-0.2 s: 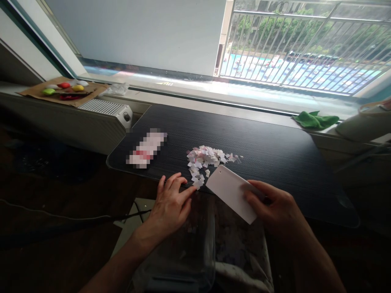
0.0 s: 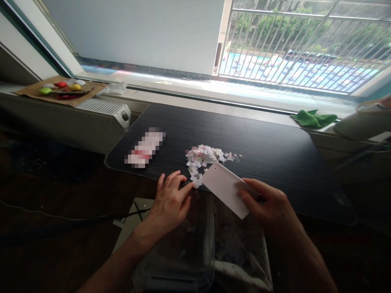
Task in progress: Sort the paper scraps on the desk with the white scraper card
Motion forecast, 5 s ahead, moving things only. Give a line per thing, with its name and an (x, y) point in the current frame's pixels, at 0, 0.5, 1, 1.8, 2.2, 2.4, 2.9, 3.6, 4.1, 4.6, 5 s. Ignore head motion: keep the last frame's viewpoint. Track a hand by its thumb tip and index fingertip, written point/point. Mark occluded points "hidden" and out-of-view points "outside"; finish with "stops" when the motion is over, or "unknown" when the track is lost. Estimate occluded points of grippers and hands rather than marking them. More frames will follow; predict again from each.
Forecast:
white scraper card: (226, 190) (235, 191) (225, 187) (237, 193) (229, 190) (224, 194) (217, 187) (211, 188) (215, 203) (239, 191) (241, 189)
left hand: (185, 195)/(195, 186) (188, 196)/(198, 188) (176, 182)/(182, 177) (174, 171)/(178, 169) stops
right hand: (242, 190)/(234, 184) (247, 191)/(240, 186) (237, 187)/(230, 182) (249, 195)/(243, 190) (243, 191)/(235, 185) (237, 193)/(229, 190) (232, 190)/(224, 189) (227, 188)/(219, 186) (228, 200)/(218, 202) (249, 190)/(242, 188) (254, 188)/(247, 184)

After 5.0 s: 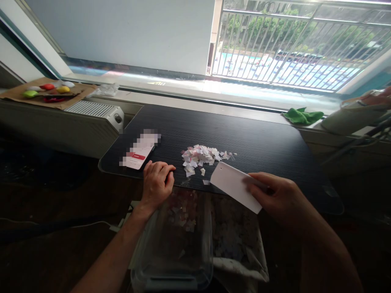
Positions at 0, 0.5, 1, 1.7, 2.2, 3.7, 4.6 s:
white scraper card: (236, 186) (241, 186) (231, 167) (253, 180) (231, 169) (254, 178) (209, 178)
left hand: (171, 172)/(175, 170) (171, 172)/(175, 170) (172, 183)/(176, 176) (172, 189)/(175, 178) stops
right hand: (249, 185)/(242, 181) (251, 187)/(243, 184) (242, 163)/(237, 165) (264, 177)/(257, 178) (239, 166)/(235, 166) (267, 179)/(262, 179) (222, 178)/(216, 178)

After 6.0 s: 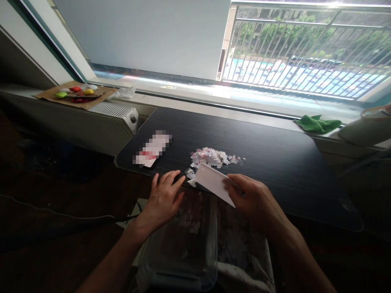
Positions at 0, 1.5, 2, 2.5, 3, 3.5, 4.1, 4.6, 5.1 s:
white scraper card: (216, 184) (231, 184) (232, 195) (238, 192) (223, 199) (224, 183) (229, 183) (223, 187) (235, 193)
left hand: (180, 191)/(185, 178) (199, 195)/(206, 186) (185, 192)/(191, 182) (185, 193)/(191, 183) (181, 193)/(186, 184) stops
right hand: (231, 186)/(224, 186) (246, 187)/(240, 182) (248, 196)/(241, 192) (251, 195)/(244, 190) (240, 197)/(233, 195) (237, 185)/(230, 185) (240, 186)/(233, 186) (236, 191)/(229, 189) (245, 197)/(240, 192)

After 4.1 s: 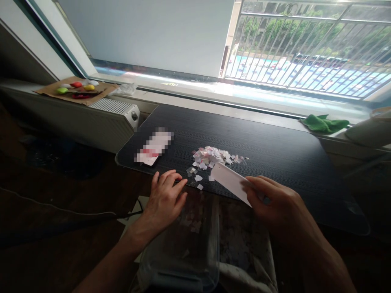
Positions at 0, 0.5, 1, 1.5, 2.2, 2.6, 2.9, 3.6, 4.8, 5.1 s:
white scraper card: (233, 183) (226, 187) (239, 193) (248, 182) (236, 178) (241, 176) (246, 188) (270, 207) (221, 166) (227, 177)
left hand: (183, 192)/(187, 182) (182, 192)/(187, 182) (183, 192)/(188, 183) (184, 193)/(189, 183) (186, 195)/(193, 185) (187, 196)/(195, 186) (192, 200)/(200, 190) (191, 200)/(198, 189) (185, 195)/(192, 185) (183, 193)/(189, 183)
right hand: (244, 187)/(236, 186) (240, 192)/(232, 190) (249, 198)/(244, 193) (262, 188)/(255, 184) (258, 183)/(246, 181) (261, 178)/(250, 176) (270, 187)/(254, 186) (300, 211)/(280, 207) (237, 174)/(226, 168) (246, 183)/(233, 178)

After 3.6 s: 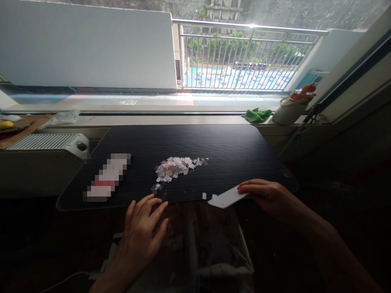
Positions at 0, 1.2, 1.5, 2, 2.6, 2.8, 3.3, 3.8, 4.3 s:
white scraper card: (229, 197) (181, 175) (189, 183) (197, 189) (199, 185) (196, 187) (208, 188) (218, 190) (218, 191)
left hand: (161, 219)/(167, 204) (153, 216)/(159, 202) (151, 215)/(156, 202) (162, 210)/(170, 196) (162, 211)/(171, 200) (161, 211)/(168, 200) (160, 212)/(167, 201) (165, 210)/(171, 198) (166, 209)/(171, 198)
right hand: (248, 192)/(236, 193) (196, 178)/(186, 175) (204, 184)/(194, 182) (210, 188)/(202, 183) (210, 185)/(203, 179) (208, 186)/(200, 181) (219, 187)/(212, 181) (231, 189)/(224, 182) (230, 188)/(222, 182)

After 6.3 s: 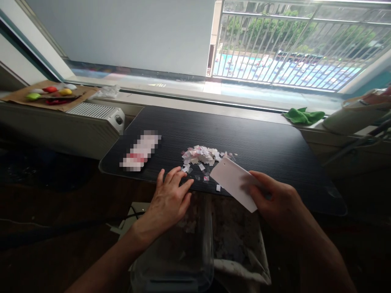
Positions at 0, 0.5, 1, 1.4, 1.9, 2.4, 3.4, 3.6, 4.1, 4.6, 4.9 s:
white scraper card: (235, 184) (256, 170) (256, 176) (259, 187) (251, 179) (253, 182) (259, 210) (243, 205) (264, 200) (228, 185) (249, 196)
left hand: (186, 191)/(194, 182) (192, 194)/(199, 186) (192, 196)/(198, 186) (191, 196)/(198, 187) (192, 196)/(198, 186) (192, 197)/(199, 187) (201, 199)/(207, 189) (200, 200)/(206, 190) (204, 202)/(212, 191) (195, 193)/(204, 183) (196, 194)/(204, 184)
right hand: (250, 185)/(241, 177) (273, 174)/(264, 164) (270, 175)/(259, 169) (273, 185)/(260, 177) (264, 177)/(253, 170) (264, 179)/(252, 171) (277, 217)/(265, 199) (265, 214)/(253, 196) (280, 211)/(273, 193) (245, 191)/(235, 177) (265, 199)/(255, 185)

